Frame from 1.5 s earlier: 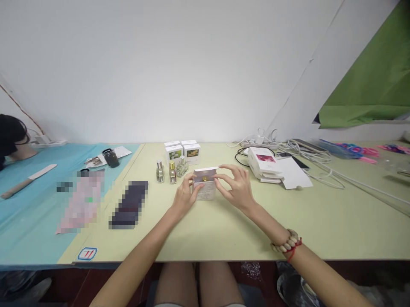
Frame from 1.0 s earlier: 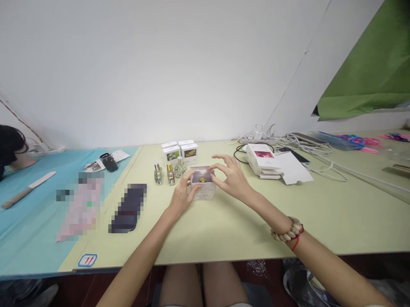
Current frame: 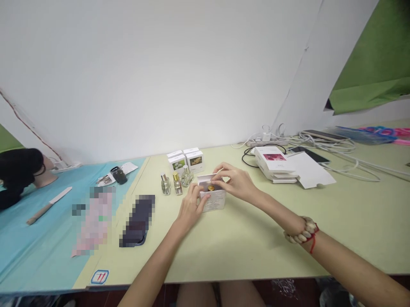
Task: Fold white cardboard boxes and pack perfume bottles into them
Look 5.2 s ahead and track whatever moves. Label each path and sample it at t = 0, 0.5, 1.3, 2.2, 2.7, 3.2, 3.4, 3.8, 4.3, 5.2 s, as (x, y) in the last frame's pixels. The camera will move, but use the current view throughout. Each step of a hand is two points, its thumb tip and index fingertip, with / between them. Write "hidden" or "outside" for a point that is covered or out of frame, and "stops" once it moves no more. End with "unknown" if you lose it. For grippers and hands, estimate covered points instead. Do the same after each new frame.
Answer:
left hand: (208, 196)/(209, 190) (210, 200)/(210, 193) (208, 199)/(208, 185) (205, 194)/(208, 182) (204, 194)/(207, 182) (202, 192)/(205, 188) (203, 192)/(203, 191) (203, 193)/(199, 190) (205, 194)/(205, 187) (212, 188)/(205, 176)
right hand: (213, 180)/(213, 183) (216, 184)/(215, 188) (225, 184)/(219, 182) (225, 190)/(224, 180) (217, 188)/(212, 186) (209, 180)/(205, 181) (211, 182)/(207, 181) (210, 186)/(207, 186) (212, 191)/(207, 190) (224, 176)/(218, 171)

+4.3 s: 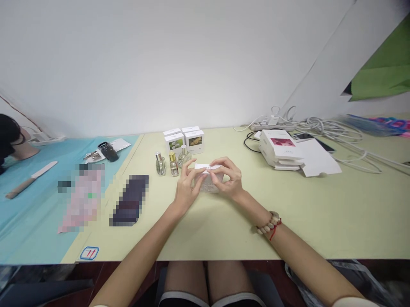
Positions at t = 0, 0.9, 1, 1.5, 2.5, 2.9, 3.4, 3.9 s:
white perfume box with green picture: (208, 178) (212, 169) (213, 164) (205, 145) stops
white cardboard box liner: (317, 159) (317, 159) (317, 159) (317, 159) (317, 159) (321, 158) (321, 154) (205, 160)
white perfume box with pink picture: (281, 144) (281, 144) (281, 144) (283, 141) (251, 158) stops
left hand: (205, 178)/(206, 170) (213, 171)/(205, 158) (212, 165)/(208, 151) (206, 147)/(204, 138) (227, 184)/(235, 181) (228, 185)/(235, 182) (226, 181)/(232, 178) (202, 156)/(205, 153)
right hand: (213, 175)/(208, 174) (227, 160)/(221, 153) (226, 161)/(222, 152) (267, 146)/(286, 134) (296, 147)/(301, 140) (312, 160)/(343, 166) (333, 160)/(346, 162) (216, 177)/(215, 176)

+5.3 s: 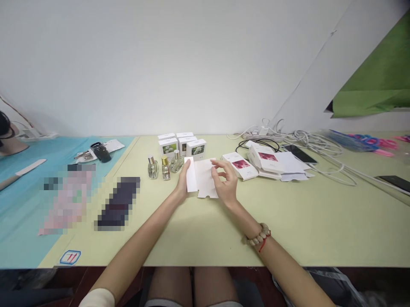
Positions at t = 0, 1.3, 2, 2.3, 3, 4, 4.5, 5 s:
white cardboard box liner: (202, 177) (202, 182) (202, 179) (212, 181) (294, 162) (234, 164) (235, 155) (222, 157)
white perfume box with pink picture: (240, 165) (240, 165) (240, 165) (240, 165) (237, 167) (208, 180) (207, 194) (211, 199)
right hand: (213, 169)/(211, 161) (203, 173)/(207, 163) (199, 196)/(208, 158) (202, 188)/(216, 161) (278, 155)/(280, 150) (229, 163)/(235, 155) (244, 152)/(233, 151) (228, 163)/(227, 153)

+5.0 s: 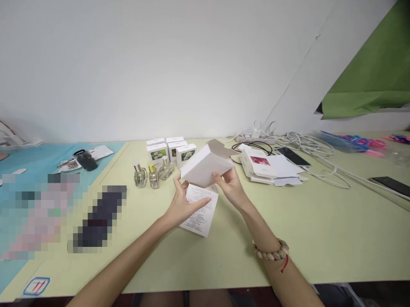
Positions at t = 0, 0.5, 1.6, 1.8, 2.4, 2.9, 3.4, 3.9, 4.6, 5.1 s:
white cardboard box liner: (207, 165) (207, 169) (195, 177) (194, 176) (188, 175) hidden hidden hidden hidden hidden
white perfume box with pink picture: (199, 211) (194, 196) (195, 190) (195, 189) (189, 185) (154, 185) (192, 233) (199, 235) (197, 229) (188, 214)
pink perfume bottle with gold cap: (154, 177) (154, 177) (154, 177) (154, 177) (154, 177) (154, 177) (154, 177) (154, 178) (163, 182) (174, 181)
left hand: (209, 197)/(189, 177) (199, 195)/(180, 180) (192, 190)/(191, 179) (191, 189)/(192, 182) (185, 182)/(186, 183) (151, 163)/(174, 166) (197, 207)/(190, 214) (203, 226)/(194, 228) (199, 218)/(190, 219) (182, 197)/(185, 205)
right hand: (215, 171)/(216, 159) (214, 174)/(214, 162) (201, 185)/(197, 182) (200, 185)/(197, 185) (197, 184)/(194, 182) (196, 186)/(194, 174) (175, 181)/(178, 163) (151, 169)/(145, 167) (157, 174)/(153, 172) (171, 186)/(167, 181)

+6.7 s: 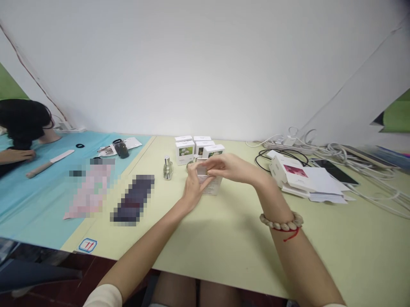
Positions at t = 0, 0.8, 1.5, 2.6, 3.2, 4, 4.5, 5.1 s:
white perfume box with pink picture: (209, 179) (212, 179) (212, 182) (222, 171) (223, 160) stops
white perfume box with pink picture: (293, 173) (293, 173) (293, 173) (293, 173) (293, 173) (262, 172) stops
white cardboard box liner: (322, 181) (322, 181) (322, 181) (322, 181) (322, 181) (322, 181) (317, 180) (340, 156)
left hand: (212, 177)/(203, 165) (207, 174)/(212, 172) (202, 173)/(202, 168) (211, 180)/(206, 169) (212, 182)/(214, 175) (213, 183)/(216, 177) (215, 185)/(218, 179) (226, 186)/(230, 187)
right hand: (211, 171)/(204, 171) (221, 170)/(218, 170) (217, 173)/(208, 171) (222, 171)/(215, 163) (253, 154)/(264, 141) (262, 163)/(276, 155) (321, 182)/(338, 180) (346, 148)/(353, 143)

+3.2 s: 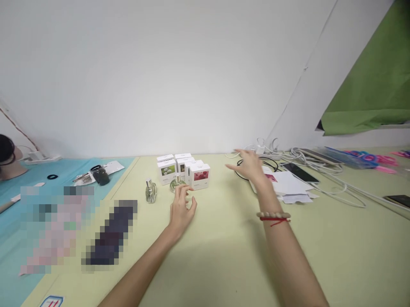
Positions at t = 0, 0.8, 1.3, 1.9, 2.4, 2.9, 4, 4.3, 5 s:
white perfume box with pink picture: (270, 179) (238, 182) stops
white cardboard box liner: (291, 183) (291, 183) (284, 183) (290, 163) (191, 192) (207, 208) (206, 212) (196, 207) (249, 189)
left hand: (193, 199)/(194, 192) (194, 200)/(196, 194) (196, 202)/(198, 196) (204, 202)/(209, 202) (190, 189)/(190, 185) (197, 193)/(204, 194) (190, 193)/(189, 192) (190, 198)/(185, 192) (217, 185)/(215, 180)
right hand: (227, 166)/(235, 153) (238, 174)/(248, 165) (288, 184)/(300, 180) (292, 155)/(297, 150) (198, 204)/(192, 199) (212, 191)/(210, 189) (212, 196)/(205, 183) (200, 228)/(199, 190) (243, 181)/(256, 173)

